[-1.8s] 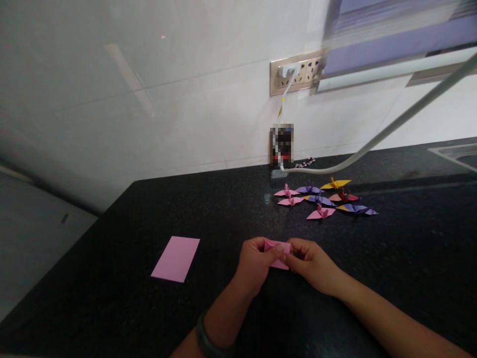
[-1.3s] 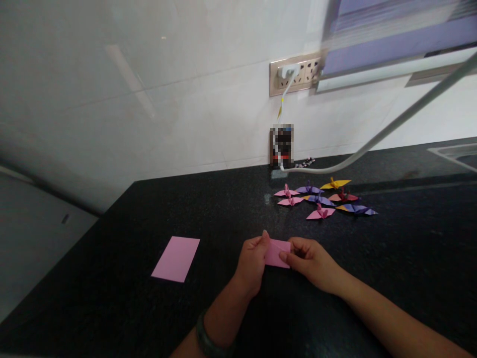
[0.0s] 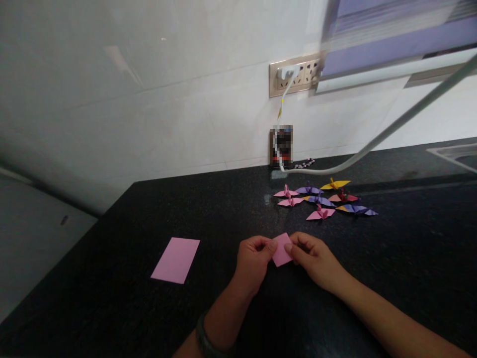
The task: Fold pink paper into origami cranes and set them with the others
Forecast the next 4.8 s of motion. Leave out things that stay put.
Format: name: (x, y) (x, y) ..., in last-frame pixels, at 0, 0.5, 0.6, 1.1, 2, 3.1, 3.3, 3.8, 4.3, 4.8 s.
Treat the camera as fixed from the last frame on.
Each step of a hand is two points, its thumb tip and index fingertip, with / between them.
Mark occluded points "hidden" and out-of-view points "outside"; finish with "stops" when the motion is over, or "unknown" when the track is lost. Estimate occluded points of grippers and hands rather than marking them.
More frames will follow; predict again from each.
pink folded origami paper: (282, 250) (288, 254) (283, 248) (275, 240) (275, 240) (282, 242) stops
left hand: (278, 242)/(279, 250) (287, 250)/(290, 258) (282, 244)/(285, 251) (274, 237)/(277, 244) (274, 238)/(276, 247) (283, 245)/(284, 253) (285, 246)/(284, 255) (284, 246)/(285, 257) (285, 248)/(286, 257) (280, 245)/(281, 257)
right hand: (288, 246)/(291, 255) (289, 244)/(288, 249) (292, 239)/(287, 238) (293, 252)/(292, 247) (291, 254)/(287, 248) (292, 243)/(289, 247) (292, 242)/(290, 246) (292, 242)/(291, 248) (293, 241)/(292, 249) (295, 240)/(293, 243)

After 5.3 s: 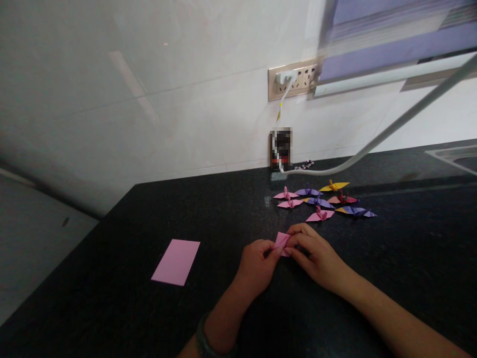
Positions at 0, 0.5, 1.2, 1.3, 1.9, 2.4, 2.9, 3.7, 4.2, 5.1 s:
left hand: (281, 248)/(284, 256) (283, 249)/(285, 256) (273, 240)/(277, 241) (274, 240)/(278, 241) (275, 241)/(280, 244) (278, 245)/(281, 246) (276, 243)/(280, 246) (279, 244)/(281, 248) (280, 246)/(278, 256) (280, 246)/(279, 257)
right hand: (293, 249)/(288, 251) (292, 248)/(289, 253) (284, 250)/(289, 236) (283, 251)/(287, 231) (282, 250)/(280, 244) (283, 250)/(283, 249) (277, 257)/(278, 251) (278, 255)/(277, 260) stops

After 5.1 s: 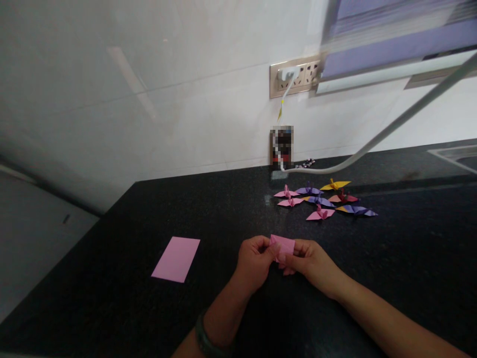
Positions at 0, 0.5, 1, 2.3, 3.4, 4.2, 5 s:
left hand: (279, 244)/(279, 255) (278, 244)/(278, 255) (280, 246)/(276, 260) (274, 238)/(283, 239) stops
right hand: (279, 256)/(278, 258) (282, 249)/(281, 254) (284, 246)/(287, 254) (289, 243)/(287, 231) (293, 253)/(277, 244) (291, 258)/(277, 255) (286, 252)/(286, 255)

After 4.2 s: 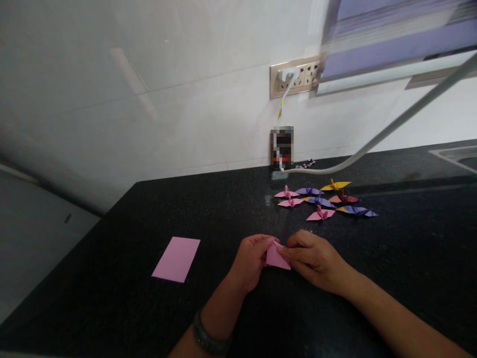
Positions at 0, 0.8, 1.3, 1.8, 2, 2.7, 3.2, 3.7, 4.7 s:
pink folded origami paper: (277, 256) (278, 249) (278, 251) (277, 254) (277, 254) (279, 258) (276, 255) (275, 253) (274, 239)
right hand: (291, 258)/(277, 255) (286, 252)/(286, 256) (287, 249)/(287, 257) (284, 251)/(285, 260) (285, 251)/(286, 260) (283, 251)/(287, 260) (284, 248)/(284, 258) (284, 249)/(283, 256) (296, 252)/(283, 244)

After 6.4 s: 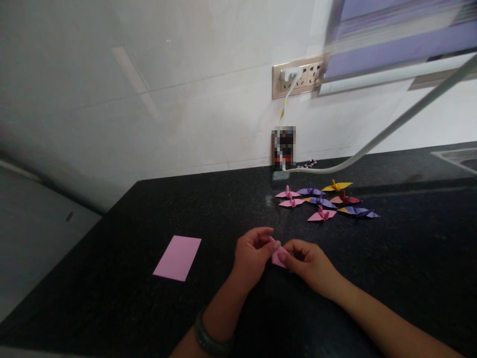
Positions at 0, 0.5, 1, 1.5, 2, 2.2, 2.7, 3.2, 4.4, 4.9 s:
pink folded origami paper: (279, 254) (280, 249) (279, 251) (286, 259) (286, 253) (286, 253) (286, 256) (288, 253) stops
left hand: (279, 243)/(275, 232) (281, 243)/(284, 241) (279, 240)/(283, 243) (288, 247)/(291, 251) (284, 246)/(289, 248) (285, 246)/(289, 248) (286, 247)/(289, 252) (283, 245)/(286, 250) (287, 251)/(290, 256) (284, 250)/(289, 253)
right hand: (281, 254)/(282, 261) (282, 250)/(285, 258) (282, 252)/(282, 261) (289, 242)/(287, 249) (291, 240)/(287, 242) (290, 241)/(287, 243) (289, 241)/(287, 246) (292, 237)/(291, 245) (288, 246)/(289, 253) (295, 235)/(284, 245)

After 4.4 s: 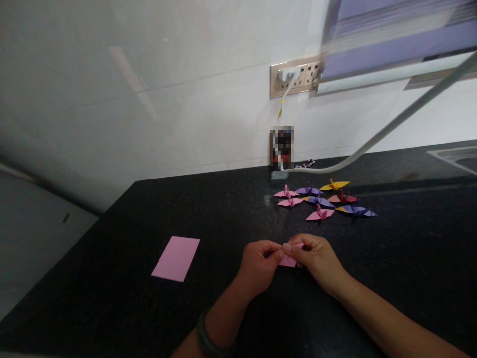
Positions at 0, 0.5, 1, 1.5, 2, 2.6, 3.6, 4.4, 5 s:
pink folded origami paper: (289, 257) (288, 254) (286, 254) (285, 249) (280, 242) (285, 246) (284, 250) (285, 249) (286, 253)
left hand: (285, 250)/(289, 256) (283, 249)/(287, 253) (284, 248)/(287, 249) (282, 247)/(285, 249) (279, 242)/(282, 248) (284, 249)/(282, 251) (283, 244)/(281, 242) (284, 247)/(282, 241) (282, 246)/(279, 245)
right hand: (286, 245)/(287, 253) (294, 235)/(283, 245) (290, 241)/(292, 251) (287, 244)/(289, 253) (285, 245)/(286, 255) (289, 239)/(288, 245) (285, 246)/(284, 249) (288, 245)/(283, 241) (287, 246)/(283, 243)

